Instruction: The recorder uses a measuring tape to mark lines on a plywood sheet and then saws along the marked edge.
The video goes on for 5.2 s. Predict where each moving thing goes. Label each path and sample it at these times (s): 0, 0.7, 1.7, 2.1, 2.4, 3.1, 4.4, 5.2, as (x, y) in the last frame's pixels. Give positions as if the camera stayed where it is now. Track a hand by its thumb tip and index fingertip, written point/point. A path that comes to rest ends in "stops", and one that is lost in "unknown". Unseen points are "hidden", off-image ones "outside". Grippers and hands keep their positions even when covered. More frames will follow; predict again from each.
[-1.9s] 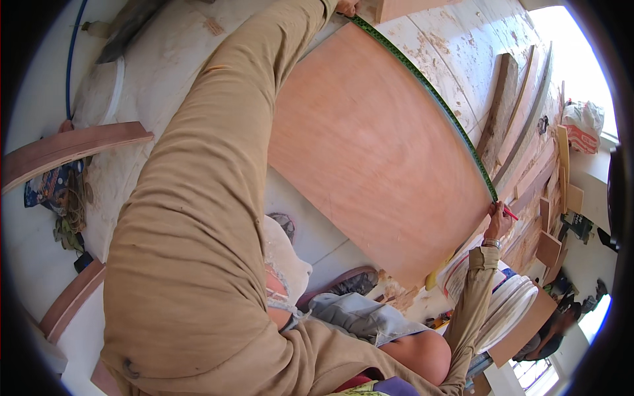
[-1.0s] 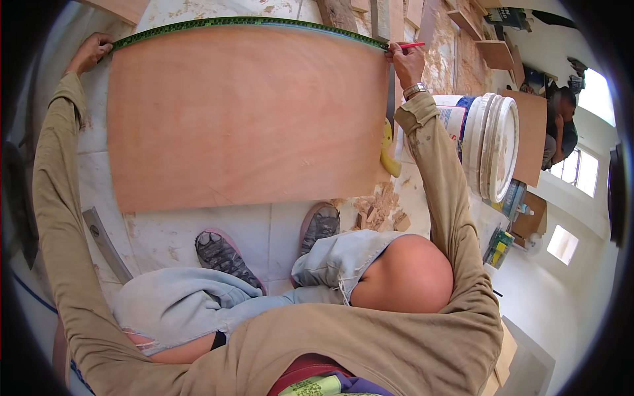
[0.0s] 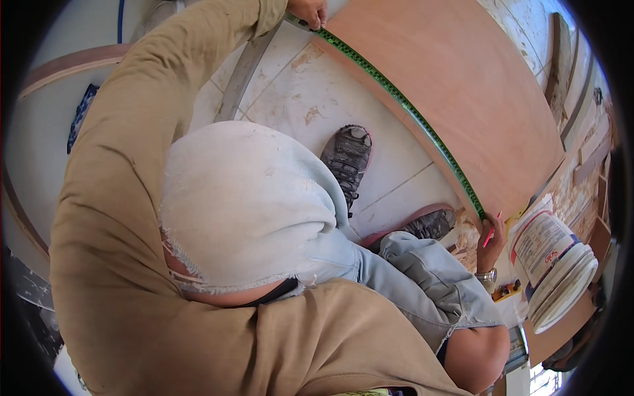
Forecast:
green tape measure: (411, 109) (400, 110) (405, 121) (401, 133) (432, 160) (437, 160) (433, 155) (317, 2)
pink pencil: (489, 235) (491, 236) (506, 242) (495, 262) (488, 254) (485, 257) (489, 247) (477, 229)
left hand: (312, 29)/(306, 29) (308, 41)/(305, 40) (302, 37)/(297, 35) (291, 27)/(291, 26) (288, 27)/(289, 26) (291, 29)/(287, 29) (289, 32)/(287, 31) outside/(332, 8)
right hand: (486, 221)/(489, 215) (490, 226)/(491, 221) (504, 228)/(502, 222) (495, 247)/(491, 245) (486, 241)/(483, 238) (483, 243)/(481, 242) (481, 239)/(481, 239) (479, 211)/(475, 203)

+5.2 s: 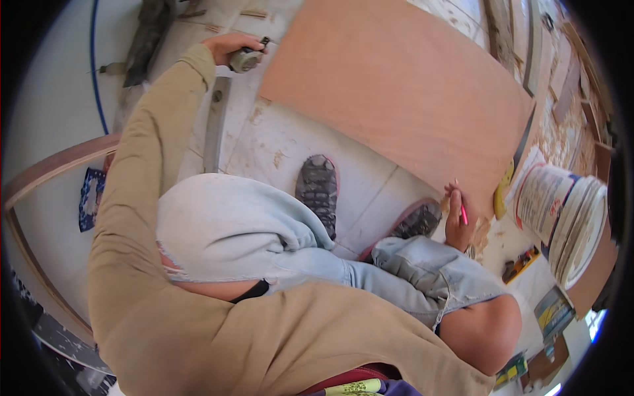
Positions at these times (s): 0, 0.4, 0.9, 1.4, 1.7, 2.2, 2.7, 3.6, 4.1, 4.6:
green tape measure: (245, 60) (258, 49) stops
pink pencil: (463, 211) (454, 206) (422, 280) (447, 221) (459, 232) (457, 234) (454, 237) hidden hidden hidden
metal spirit level: (215, 124) (215, 124) (215, 124) (265, 35) outside (493, 161) (483, 170) (479, 174) (490, 162) (492, 162)
left hand: (263, 48)/(266, 56) (268, 34)/(259, 35) (199, 134)/(189, 123) (182, 103)/(166, 85) unknown
right hand: (459, 193)/(454, 187) (447, 191)/(443, 187) (431, 265)/(439, 252) (449, 224)/(468, 204) (458, 224)/(468, 209) (456, 239)/(464, 226) (454, 230)/(459, 220) (453, 225)/(459, 212) stops

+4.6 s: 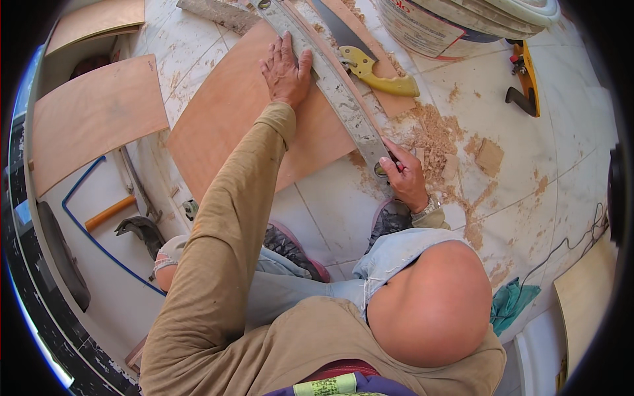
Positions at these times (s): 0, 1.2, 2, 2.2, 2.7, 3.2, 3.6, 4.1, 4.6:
pink pencil: hidden hidden (397, 162) (398, 162) (334, 37) (321, 35) (305, 14) (341, 53) (343, 48)
metal spirit level: (332, 81) (330, 82) (337, 95) (337, 93) (339, 85) (337, 82) (339, 82) (354, 101) (346, 92)
right hand: (385, 160)/(384, 140) (385, 161)/(385, 141) (383, 160)/(384, 140) (384, 160)/(384, 140) (331, 34)/(329, 32) (317, 32)/(317, 31) (297, 11)/(299, 11) (339, 55)/(342, 54) (341, 53)/(336, 45)

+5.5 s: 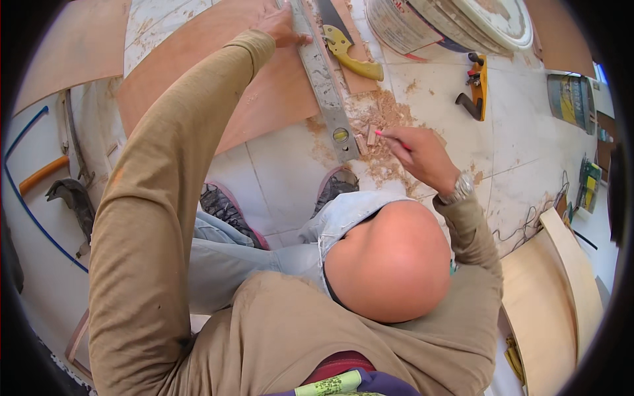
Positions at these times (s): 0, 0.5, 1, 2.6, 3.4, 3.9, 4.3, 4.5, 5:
large plywood sheet: (248, 89) (248, 89) (248, 89) (225, 70) (151, 33) (172, 22) (185, 26) (189, 18) (191, 6)
pink pencil: (382, 134) outside hidden hidden hidden hidden hidden hidden hidden
metal spirit level: (319, 71) (190, 76) (120, 264) hidden hidden hidden hidden hidden hidden
yellow-handled hand saw: (338, 42) (338, 42) (338, 42) (338, 42) (338, 42) (338, 42) (332, 24) (333, 22) hidden
left hand: (312, 37)/outside (206, 42)/(197, 6) (164, 236)/(137, 224) (142, 159)/(138, 160) (56, 155)/(64, 134) unknown

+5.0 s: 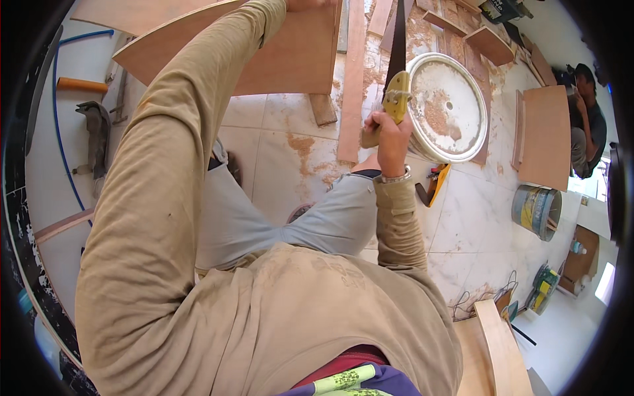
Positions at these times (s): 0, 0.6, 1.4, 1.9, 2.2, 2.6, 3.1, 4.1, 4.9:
large plywood sheet: (267, 54) (215, 47) (284, 50) (297, 61) (276, 68) (236, 40) (283, 54) (288, 52) (287, 50)
yellow-handled hand saw: (397, 77) (327, 58) (339, 13) (322, 23) (323, 28) (323, 12) (332, 19) (333, 19) outside
left hand: (320, 4)/outside outside outside outside outside outside stops
right hand: (378, 112)/(379, 107) (346, 85)/(341, 100) (355, 55)/(347, 66) (351, 55)/(346, 66) (354, 57)/(349, 70) (352, 57)/(344, 67) (339, 60)/(348, 50) (341, 64)/(346, 55) (342, 40)/(342, 35)

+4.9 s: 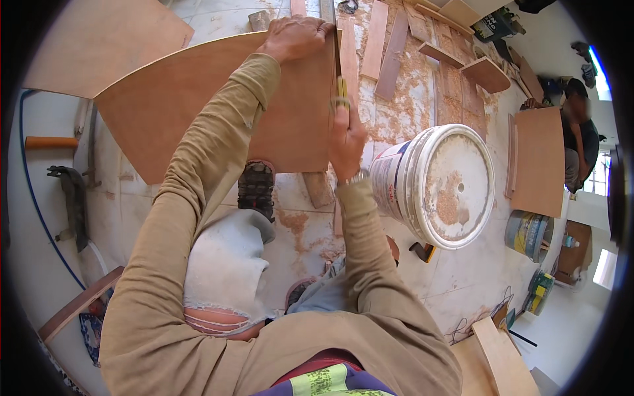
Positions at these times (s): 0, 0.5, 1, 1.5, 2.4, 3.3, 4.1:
large plywood sheet: (269, 114) (267, 117) (268, 116) (271, 119) (271, 116) (187, 116) (203, 197)
yellow-handled hand saw: (339, 74) (339, 69) (343, 110) (344, 109) (344, 142) (348, 50) (453, 219)
left hand: (327, 26)/(323, 24) (327, 27)/(321, 24) (326, 28)/(319, 26) (328, 28)/(320, 25) (329, 27)/(323, 21) (331, 42)/(322, 32) (350, 261)/(335, 211)
right hand: (343, 115)/(341, 102) (343, 112)/(339, 99) (346, 138)/(346, 121) (348, 144)/(345, 128) (348, 166)/(341, 149) (351, 68)/(343, 66) (392, 274)/(369, 235)

